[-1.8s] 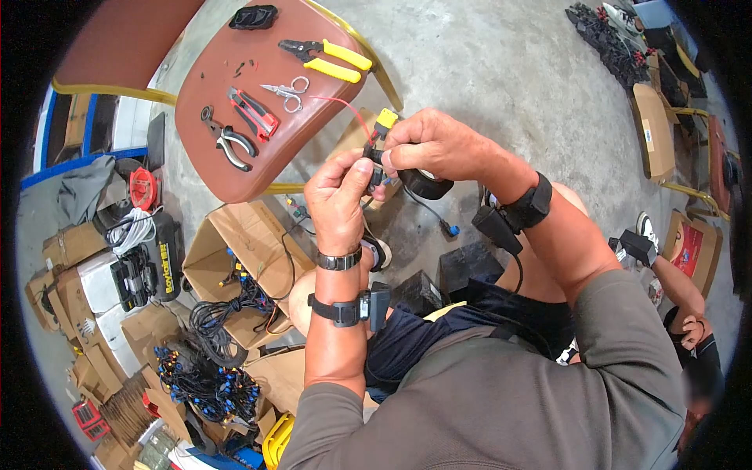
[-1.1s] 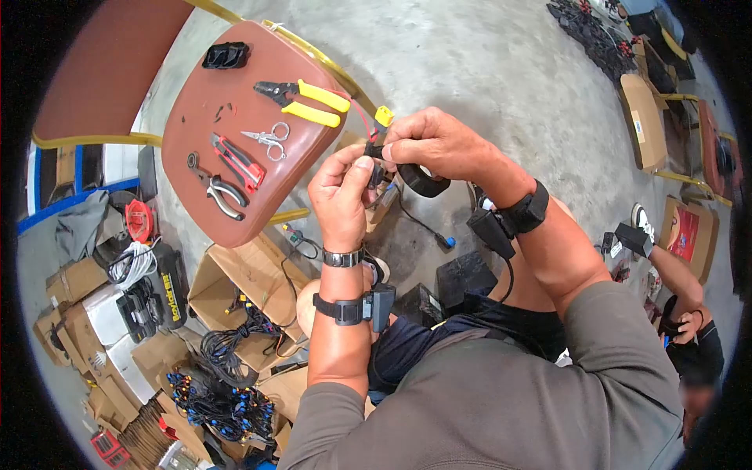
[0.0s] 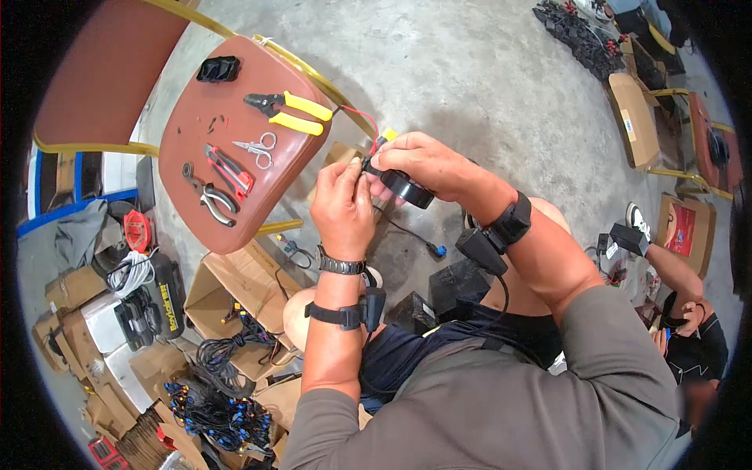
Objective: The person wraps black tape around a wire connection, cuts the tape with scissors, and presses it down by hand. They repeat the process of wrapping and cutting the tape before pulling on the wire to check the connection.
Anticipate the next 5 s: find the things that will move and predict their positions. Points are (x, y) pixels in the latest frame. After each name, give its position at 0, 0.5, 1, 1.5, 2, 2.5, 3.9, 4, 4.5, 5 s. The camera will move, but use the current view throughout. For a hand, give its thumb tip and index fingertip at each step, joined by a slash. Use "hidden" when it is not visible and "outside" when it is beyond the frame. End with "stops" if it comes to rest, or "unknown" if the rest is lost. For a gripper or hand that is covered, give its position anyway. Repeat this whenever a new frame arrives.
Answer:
black electrical tape roll: (410, 189) (374, 213) (356, 222) (371, 199) (393, 191) (395, 186) (386, 208) (388, 201) (386, 199) (382, 206)
wire assembly with yellow connector: (369, 162) (355, 179) (348, 178) (358, 210) (400, 222) (407, 224) (350, 192) (349, 192) (342, 184) (343, 177)
left hand: (361, 177)/(359, 161) (345, 194)/(341, 179) (336, 198)/(334, 184) (369, 211)/(362, 209) (397, 233)/(389, 225) (400, 234)/(403, 219) (344, 205)/(348, 192) (341, 205)/(346, 189) (337, 195)/(330, 175) (336, 191)/(331, 171)
right hand: (374, 161)/(372, 177) (369, 190)/(361, 193) (371, 249)/(340, 197) (374, 219)/(372, 181) (377, 183)/(397, 177) (372, 168)/(403, 188) (359, 202)/(345, 199) (366, 197)/(353, 197) (362, 186)/(354, 193) (356, 189)/(349, 194)

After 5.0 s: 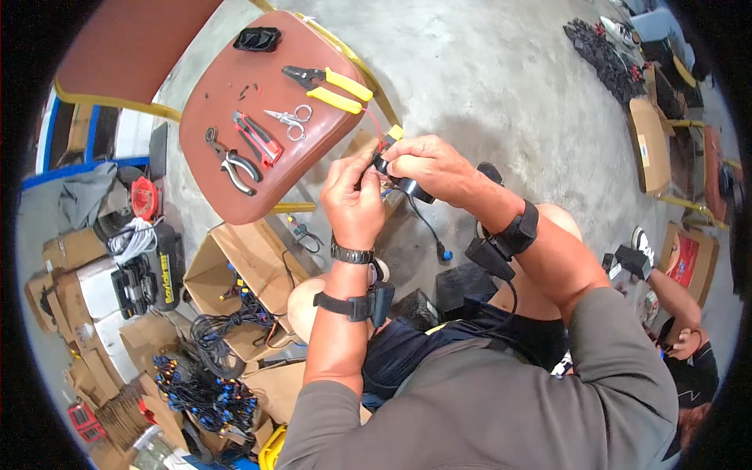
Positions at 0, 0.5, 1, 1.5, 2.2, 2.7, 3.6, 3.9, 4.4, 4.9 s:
black electrical tape roll: (415, 189) (414, 186) (403, 164) (415, 159) (424, 169) (401, 201) (405, 183) (407, 182) (407, 194) (413, 198)
wire assembly with yellow connector: (378, 156) (382, 164) (394, 177) (428, 195) (432, 201) (388, 171) (366, 170) (361, 167) (369, 166) (377, 162)
left hand: (369, 170)/(368, 149) (370, 178)/(370, 163) (392, 184)/(391, 177) (421, 205)/(413, 200) (427, 208)/(426, 197) (384, 181)/(384, 175) (359, 181)/(367, 162) (357, 178)/(356, 159) (366, 177)/(360, 159) (372, 176)/(369, 157)
right hand: (392, 169)/(383, 174) (399, 186)/(382, 172) (412, 193)/(399, 158) (417, 170)/(422, 161) (409, 149)/(431, 171) (405, 141)/(406, 148) (384, 176)/(380, 174) (387, 171)/(384, 176) (385, 176)/(380, 177) (390, 179)/(384, 171)

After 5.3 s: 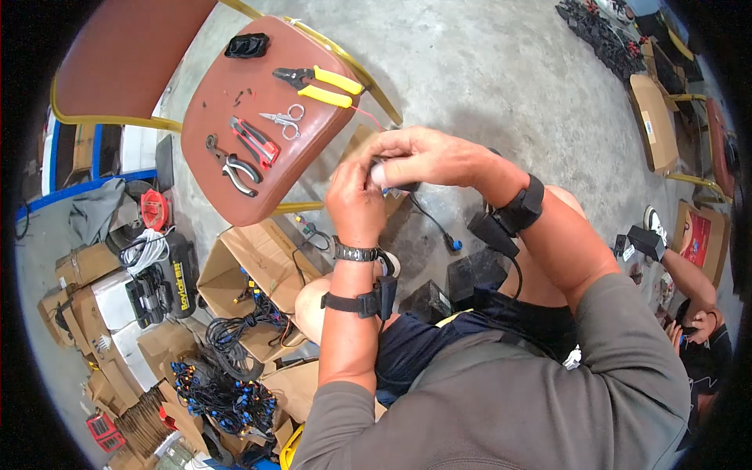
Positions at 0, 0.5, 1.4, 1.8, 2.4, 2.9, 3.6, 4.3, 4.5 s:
black electrical tape roll: (402, 184) (394, 163) (402, 158) (405, 158) (406, 192) (418, 189) (403, 171) (399, 152) (395, 158)
wire assembly with yellow connector: (374, 161) (390, 191) (417, 184) (417, 183) (394, 172) (400, 172) (391, 147) (376, 138) (364, 146)
left hand: (372, 176)/(371, 159) (395, 189)/(392, 182) (414, 195)/(403, 193) (412, 192)/(408, 183) (393, 183)/(391, 176) (397, 180)/(394, 179) (392, 159)/(394, 156) (373, 145)/(380, 142) (359, 155)/(367, 148)
right hand: (383, 185)/(365, 165) (398, 190)/(410, 163) (392, 160)/(419, 159) (388, 136)/(415, 158) (387, 118)/(404, 135) (386, 150)/(384, 149) (375, 106)/(370, 111) (388, 139)/(360, 125) (376, 159)/(366, 146)

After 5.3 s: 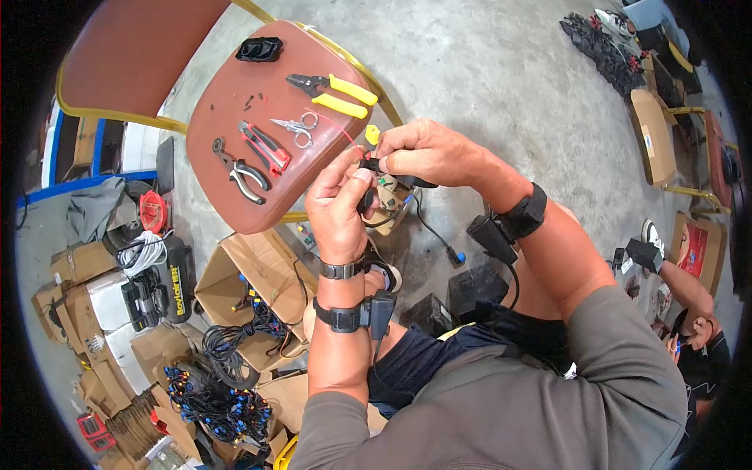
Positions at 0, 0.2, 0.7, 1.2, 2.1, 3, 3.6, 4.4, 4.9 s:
black electrical tape roll: (416, 179) (417, 178) (427, 179) (397, 162) (382, 183) (419, 156) (422, 139) (426, 146) (433, 162)
wire assembly with yellow connector: (368, 163) (365, 160) (376, 155) (365, 154) (370, 160) (385, 161) (391, 162) (394, 155) (380, 150)
left hand: (361, 172)/(357, 147) (359, 170)/(354, 146) (370, 164)/(366, 145) (364, 163)/(359, 146) (367, 168)/(365, 149) (390, 171)/(385, 144) (395, 171)/(390, 152) (393, 169)/(390, 152) (368, 156)/(377, 149)
right hand: (388, 164)/(386, 172) (386, 163)/(382, 173) (399, 159)/(386, 166) (404, 182)/(373, 141) (382, 205)/(370, 165) (424, 153)/(397, 145) (424, 108)/(409, 141) (429, 133)/(405, 133) (418, 150)/(406, 154)

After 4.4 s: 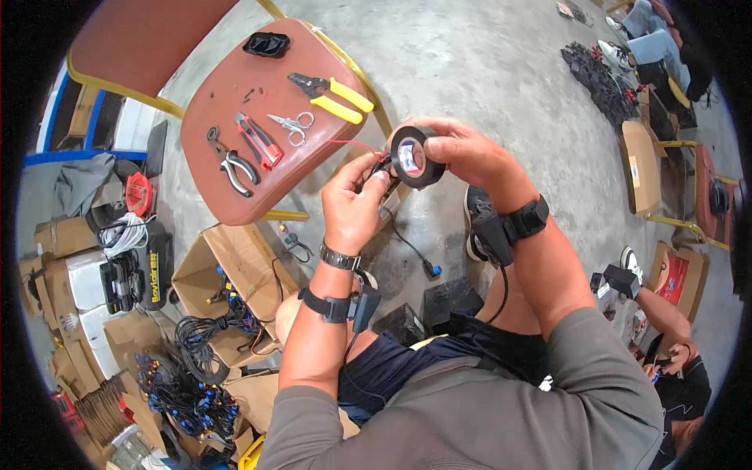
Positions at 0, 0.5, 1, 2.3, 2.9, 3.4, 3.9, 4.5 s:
black electrical tape roll: (416, 156) (421, 172) (402, 174) (381, 167) (387, 176) (383, 171) (399, 191) (409, 184)
wire assembly with yellow connector: (384, 162) (371, 156) (384, 162) (368, 162) (376, 163) (367, 164) (367, 169) (361, 159)
left hand: (381, 175)/(380, 159) (359, 161)/(368, 154) (377, 172)/(383, 164) (361, 163)/(370, 167) (371, 167)/(378, 170) (359, 165)/(368, 169) (351, 173)/(368, 169) (354, 168)/(355, 151)
right hand: (420, 144)/(398, 142) (408, 159)/(396, 162) (395, 173)/(384, 159) (393, 148)/(387, 147) (393, 138)/(388, 137) (389, 161)/(375, 150) (385, 177)/(379, 173) (387, 163)/(375, 171)

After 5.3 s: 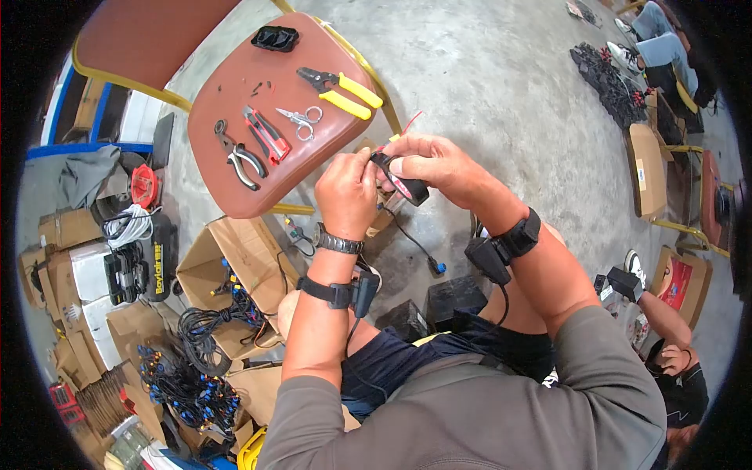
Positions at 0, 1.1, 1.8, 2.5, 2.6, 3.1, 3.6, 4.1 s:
black electrical tape roll: (408, 186) (427, 156) (417, 172) (406, 184) (403, 188) (415, 191) (414, 200) (419, 192)
wire assembly with yellow connector: (377, 157) (420, 200) (430, 202) (375, 165) (373, 164) (373, 167) (363, 162) (373, 160)
left hand: (369, 165)/(368, 152) (414, 201)/(403, 204) (423, 211)/(424, 200) (368, 172)/(376, 156) (367, 170)/(375, 154) (364, 177)/(370, 159) (351, 170)/(349, 153) (366, 168)/(373, 150)
right hand: (394, 164)/(382, 159) (409, 155)/(414, 156) (394, 142)/(425, 182) (389, 162)/(379, 169) (386, 172)/(378, 176) (385, 177)/(392, 180) (383, 182)/(386, 182) (392, 169)/(391, 176)

